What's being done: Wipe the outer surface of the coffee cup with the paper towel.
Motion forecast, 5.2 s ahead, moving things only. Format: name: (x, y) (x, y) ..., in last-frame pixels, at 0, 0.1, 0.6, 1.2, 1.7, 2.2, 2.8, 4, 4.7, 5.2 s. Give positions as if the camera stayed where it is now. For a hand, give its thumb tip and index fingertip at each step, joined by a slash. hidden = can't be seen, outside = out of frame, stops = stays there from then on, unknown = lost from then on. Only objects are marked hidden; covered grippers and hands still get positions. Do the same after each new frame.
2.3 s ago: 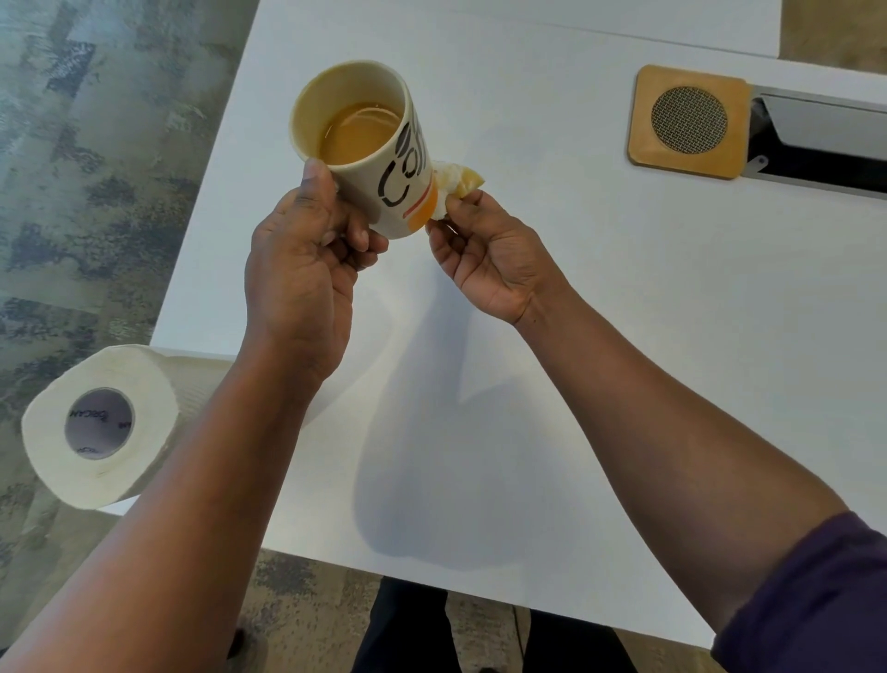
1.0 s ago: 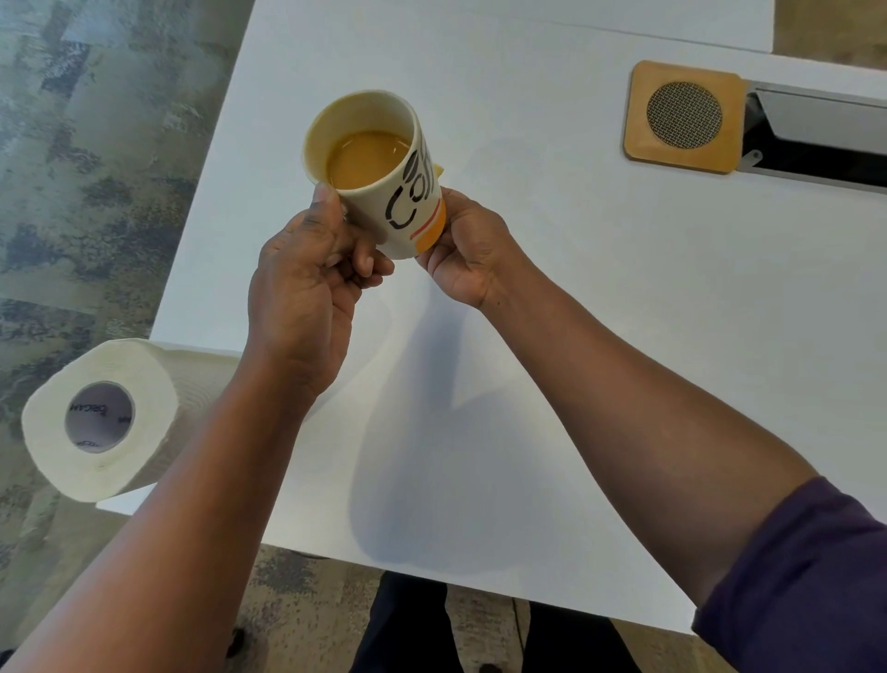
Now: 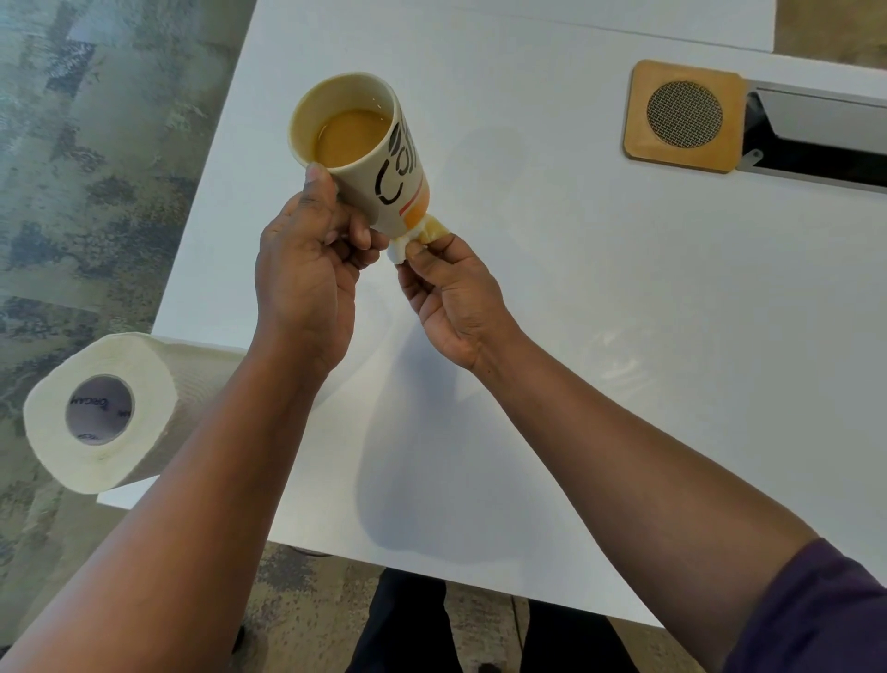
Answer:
white coffee mug with lettering: (360, 153) (360, 150) (370, 153) (366, 167) (363, 158) (373, 156) (426, 189) (405, 225) stops
crumpled stained paper towel: (417, 237) (409, 239) (425, 217) (446, 188) (426, 234) (398, 256) (528, 200) (462, 210) (475, 215) (473, 218)
left hand: (319, 175)/(359, 227) (319, 177)/(362, 226) (326, 183)/(365, 235) (320, 194)/(370, 227) (325, 186)/(365, 231) (333, 185)/(378, 226) (397, 220)/(431, 263) (388, 255)/(412, 292) (387, 262)/(419, 274) (392, 261)/(391, 276)
right hand: (407, 254)/(410, 232) (396, 255)/(399, 237) (389, 240)/(390, 225) (432, 211)/(431, 200) (416, 253)/(415, 235) (385, 278)/(386, 268) (520, 217)/(522, 202) (457, 221)/(457, 212) (469, 227)/(472, 217) (466, 231)/(467, 220)

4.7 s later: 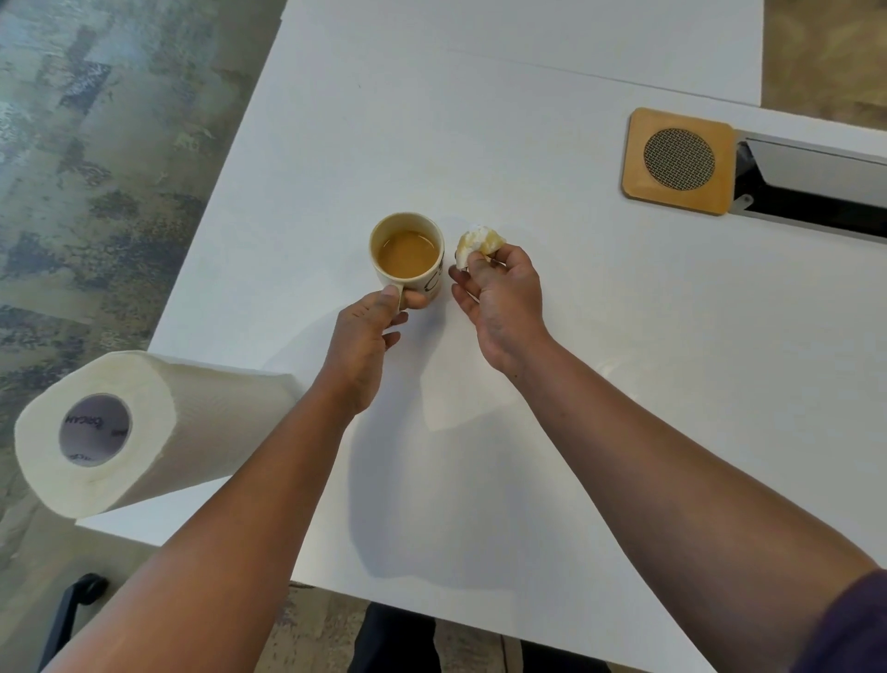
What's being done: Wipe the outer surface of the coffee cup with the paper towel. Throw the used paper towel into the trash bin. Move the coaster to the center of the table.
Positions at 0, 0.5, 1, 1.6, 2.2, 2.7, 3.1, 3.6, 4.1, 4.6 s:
crumpled stained paper towel: (478, 246) (477, 249) (437, 308) (266, 566) (209, 555) hidden hidden hidden hidden hidden
left hand: (391, 289)/(423, 302) (396, 288)/(395, 302) (412, 355)/(390, 339) (260, 593)/(235, 598) (235, 603)/(231, 597) (250, 541)/(245, 525) (374, 470)/(385, 446) (570, 309)/(565, 278) (641, 206)/(628, 174) (634, 176)/(613, 162)
right hand: (473, 258)/(476, 248) (470, 261)/(471, 251) (428, 336)/(427, 326) (308, 550)/(284, 542) (320, 532)/(289, 536) (330, 529)/(304, 529) (419, 473)/(396, 465) (677, 293)/(678, 264) (724, 236)/(734, 198) (726, 199)/(727, 195)

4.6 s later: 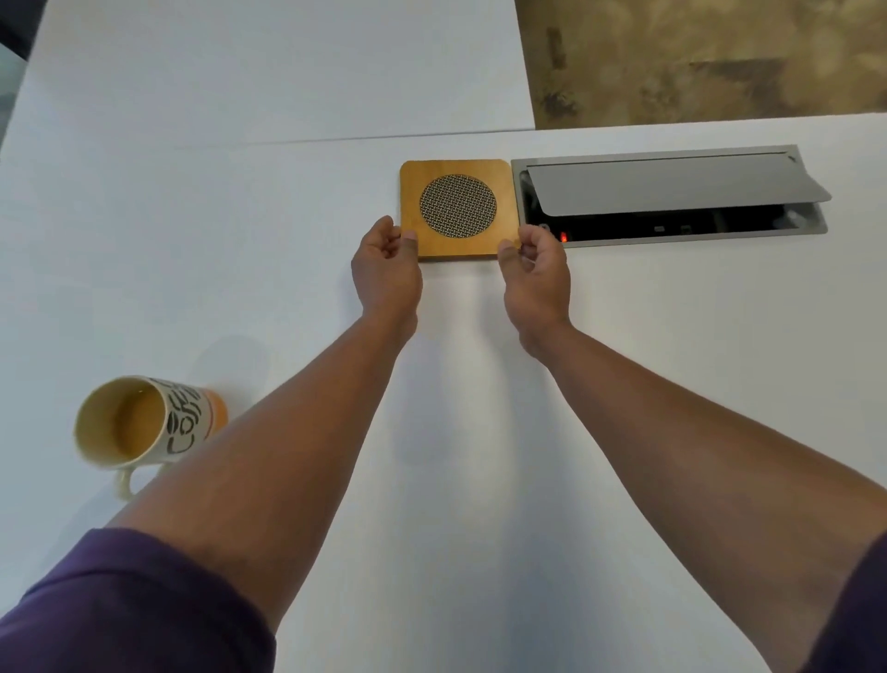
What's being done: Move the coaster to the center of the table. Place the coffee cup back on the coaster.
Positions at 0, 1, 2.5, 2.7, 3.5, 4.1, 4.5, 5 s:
square wooden coaster with mesh center: (459, 208) (444, 447) (437, 465) (430, 437) stops
left hand: (409, 242)/(391, 228) (370, 525)/(370, 484) (391, 551)/(364, 487) (387, 519)/(357, 452) (385, 518)/(357, 452) (71, 529)/(72, 501) (27, 444)/(87, 410) (45, 445)/(107, 421)
right hand: (507, 243)/(511, 237) (507, 511)/(507, 483) (479, 546)/(495, 488) (471, 510)/(492, 454) (479, 507)/(502, 451) (258, 472)/(272, 436) (181, 436)/(199, 400) (187, 438)/(225, 393)

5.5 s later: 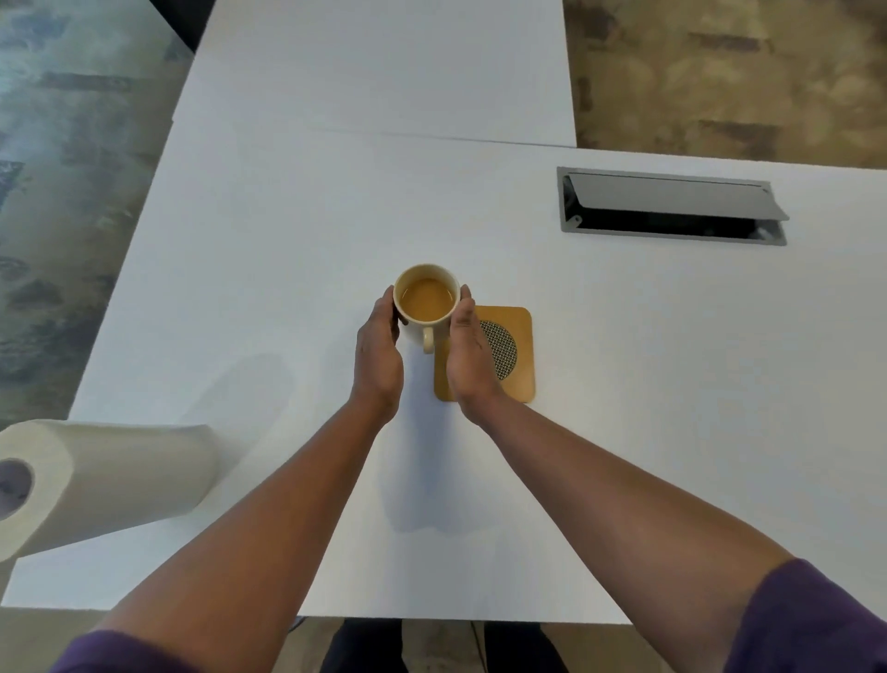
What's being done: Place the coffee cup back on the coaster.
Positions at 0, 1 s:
white coffee mug with lettering: (427, 303) (494, 337)
left hand: (394, 299)/(427, 302) (465, 329)/(499, 334)
right hand: (462, 296)/(463, 287) (534, 335)/(517, 321)

